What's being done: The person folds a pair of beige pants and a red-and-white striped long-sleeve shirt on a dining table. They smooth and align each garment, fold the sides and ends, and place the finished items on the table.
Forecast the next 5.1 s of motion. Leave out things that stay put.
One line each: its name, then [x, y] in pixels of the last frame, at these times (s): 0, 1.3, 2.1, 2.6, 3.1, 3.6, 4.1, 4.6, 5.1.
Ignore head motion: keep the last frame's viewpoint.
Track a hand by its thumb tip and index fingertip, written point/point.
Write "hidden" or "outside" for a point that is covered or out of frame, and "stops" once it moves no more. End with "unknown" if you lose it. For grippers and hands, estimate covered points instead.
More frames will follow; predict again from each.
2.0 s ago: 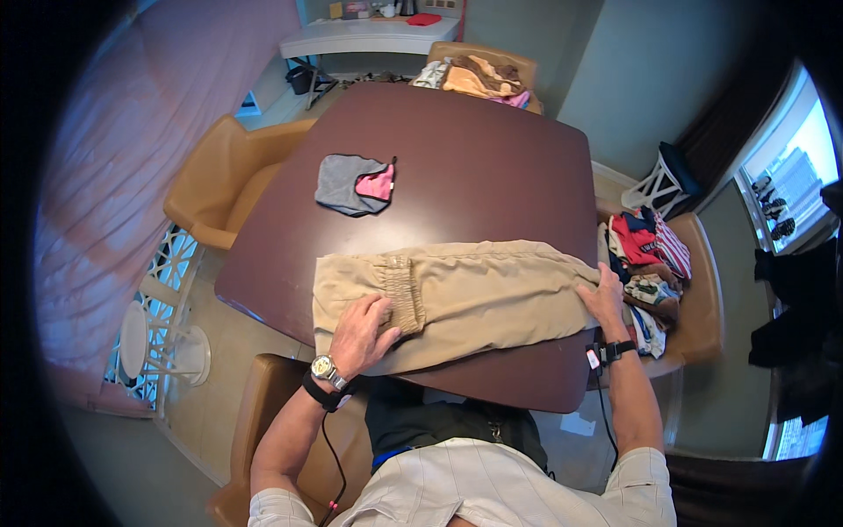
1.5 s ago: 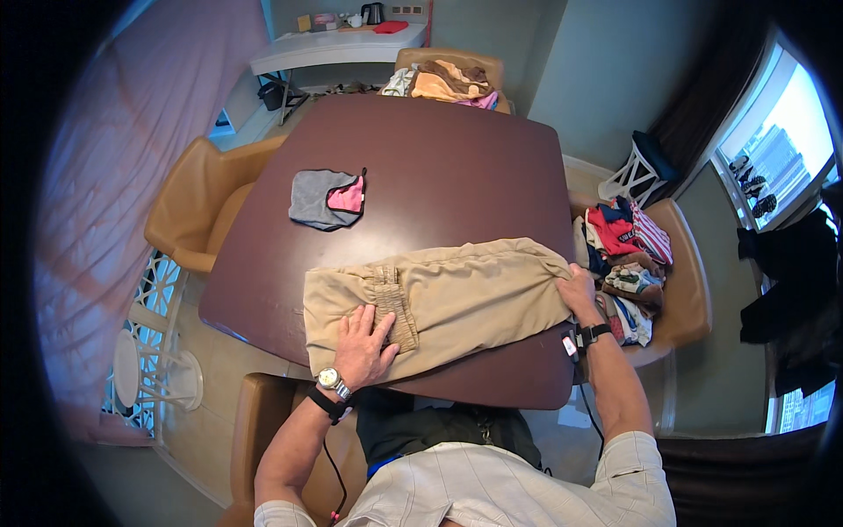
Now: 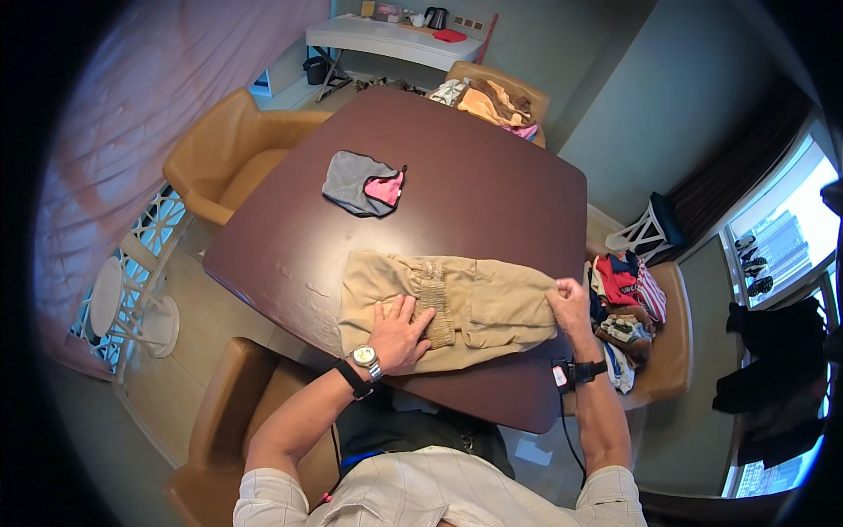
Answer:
beige pants: [448, 311] [399, 304] [336, 299] [277, 238] [271, 222] stops
left hand: [424, 345]/[427, 309] [382, 343]/[379, 308] [305, 285]/[296, 261] [216, 340]/[206, 337] [247, 402]/[242, 386] [218, 397]/[215, 382] [314, 507]/[313, 505] [308, 459]/[305, 460] [380, 512]/[377, 513]
right hand: [546, 291]/[549, 289] [412, 308]/[409, 278] [351, 298]/[331, 272] [287, 230]/[278, 212] [283, 219]/[277, 199] [456, 256]/[456, 250] [481, 290]/[479, 285] [489, 307]/[489, 290] [472, 342]/[467, 312]

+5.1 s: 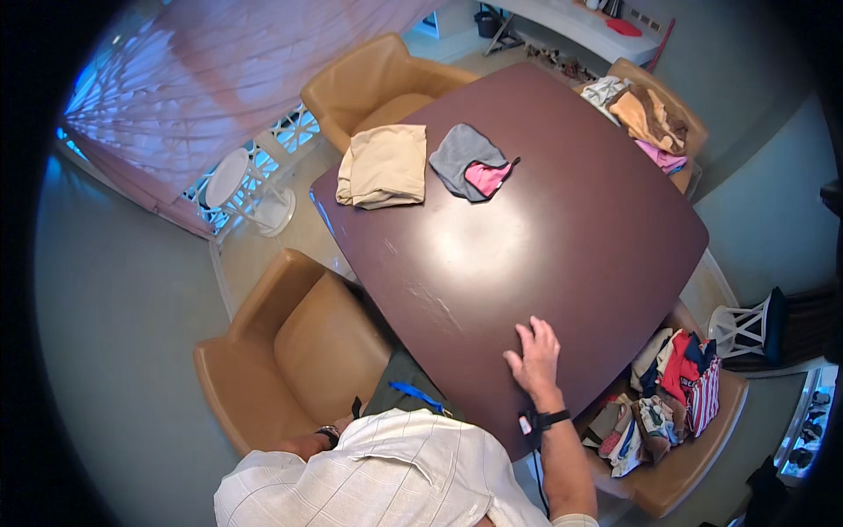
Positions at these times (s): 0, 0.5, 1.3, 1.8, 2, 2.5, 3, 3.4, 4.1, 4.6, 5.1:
tan leather armchair: [300, 356] [308, 362] [303, 372] [305, 381] [301, 387] [302, 387] [315, 407] [320, 415] [321, 418] [317, 428] [323, 427]
left hand: [359, 433]/[357, 433] [304, 446]/[287, 434] [226, 384]/[210, 381] [229, 414]/[221, 415] [232, 428]/[224, 429] [232, 438]/[225, 435] [283, 488]/[279, 490] [314, 507]/[314, 511] [330, 511]/[339, 520] [335, 513]/[317, 491] [324, 505]/[314, 489]
right hand: [509, 354]/[520, 327] [512, 361]/[520, 335] [393, 397]/[420, 379] [394, 387]/[413, 369] [384, 380]/[401, 360] [380, 370]/[390, 350] [360, 332]/[359, 309] [338, 325]/[334, 304] [393, 431]/[385, 401] [400, 487]/[365, 470] [380, 472]/[365, 464]

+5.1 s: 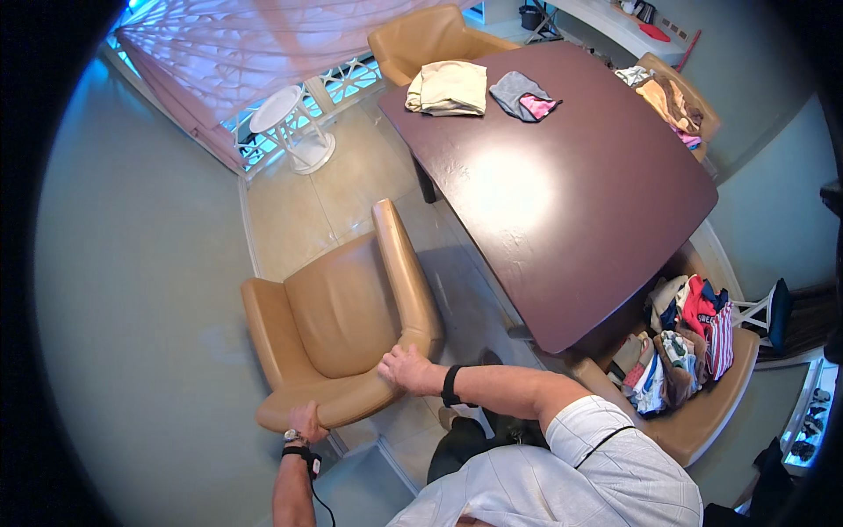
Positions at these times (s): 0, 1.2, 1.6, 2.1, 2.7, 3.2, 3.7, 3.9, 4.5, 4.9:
tan leather armchair: [342, 332] [369, 383] [380, 379] [374, 351] [374, 351] hidden hidden hidden hidden hidden
left hand: [324, 431]/[316, 409] [390, 486]/[374, 464] [424, 465]/[407, 440] [398, 430]/[387, 405] [468, 225]/[481, 206] [476, 211]/[491, 193] [477, 202]/[492, 185] [484, 199]/[499, 183] [487, 201]/[502, 186] [480, 202]/[493, 186]
right hand: [400, 379]/[386, 368] [470, 426]/[449, 411] [557, 336]/[556, 314] [558, 313]/[563, 288] [569, 292]/[587, 270] [576, 298]/[597, 277] [579, 289]/[600, 275] [585, 287]/[605, 274] [594, 285]/[614, 273] [698, 327]/[706, 333]

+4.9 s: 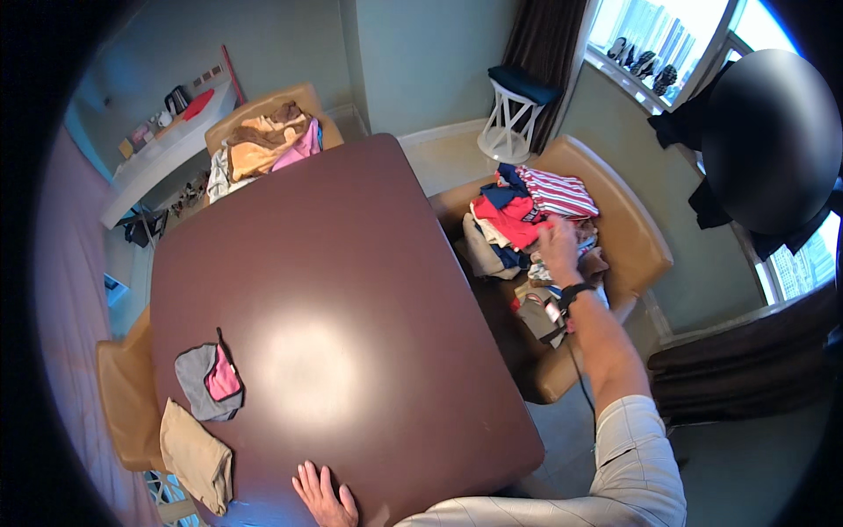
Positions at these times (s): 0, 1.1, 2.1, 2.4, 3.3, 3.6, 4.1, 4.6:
red-and-white striped shirt: [558, 192] [448, 338] [382, 419] [318, 376] [383, 447] [371, 448] [345, 492] [386, 462]
left hand: [343, 488]/[323, 469] [348, 482]/[331, 466] [346, 462]/[339, 458] [263, 460]/[259, 456] [334, 486]/[328, 474] [291, 470]/[289, 462] [213, 496]/[205, 479] [313, 487]/[309, 472]
right hand: [539, 230]/[547, 219] [511, 322]/[503, 309] [412, 319]/[418, 311] [448, 262]/[451, 256] [426, 387]/[427, 375] [463, 339]/[462, 333] [504, 371]/[502, 364] [491, 400]/[485, 369]

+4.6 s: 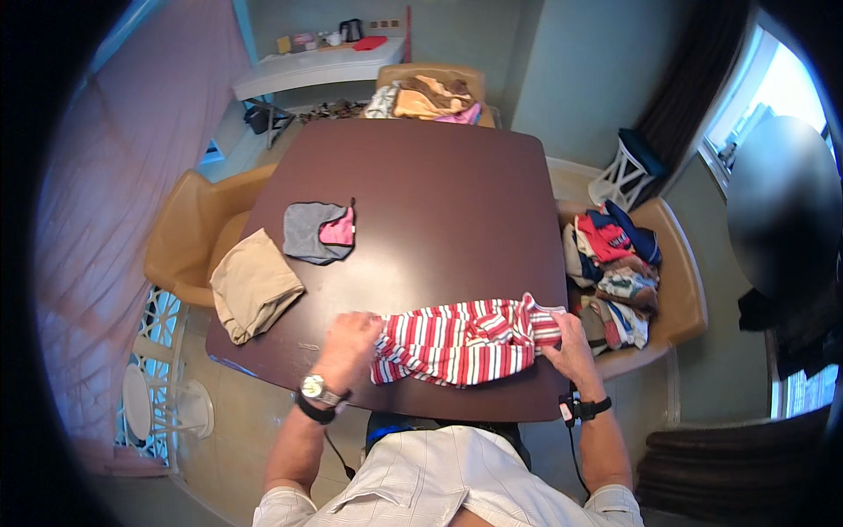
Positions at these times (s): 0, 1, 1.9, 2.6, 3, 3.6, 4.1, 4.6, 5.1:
beige pants: [254, 285] [254, 285] [254, 285] [254, 285] [254, 285] [254, 285] [254, 285] [250, 288] [268, 232]
gray and pink cloth: [319, 232] [319, 232] [319, 232] [319, 232] [316, 231] [349, 187] [293, 167] stops
left hand: [373, 341]/[382, 324] [283, 374]/[266, 373] [283, 377]/[290, 384] [291, 324]/[276, 302] [338, 263]/[324, 239] [331, 189]/[331, 168] [328, 233]/[326, 219] [303, 301]/[276, 284] [308, 258]/[292, 237]
right hand: [545, 344]/[554, 314] [561, 359]/[567, 370] [564, 366]/[568, 380] [518, 342]/[525, 307] [512, 330]/[512, 309] stops

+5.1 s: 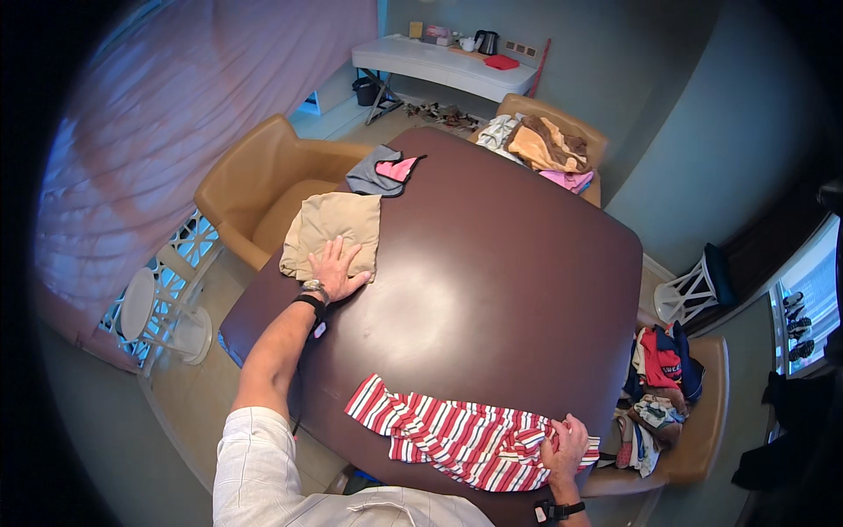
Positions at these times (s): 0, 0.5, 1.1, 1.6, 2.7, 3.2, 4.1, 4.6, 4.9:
beige pants: [333, 237] [337, 233] [360, 251] stops
red-and-white striped shirt: [468, 439] [468, 439] [468, 439] [475, 436] [549, 451] [589, 354] [459, 382] [408, 387] [440, 411]
left hand: [367, 279]/[357, 247] [357, 261]/[349, 253] [374, 337]/[374, 322] [370, 430]/[368, 425] [346, 347]/[333, 342] [447, 242]/[444, 214] [427, 357]/[452, 342] [305, 349]/[372, 328] [238, 340]/[266, 292]

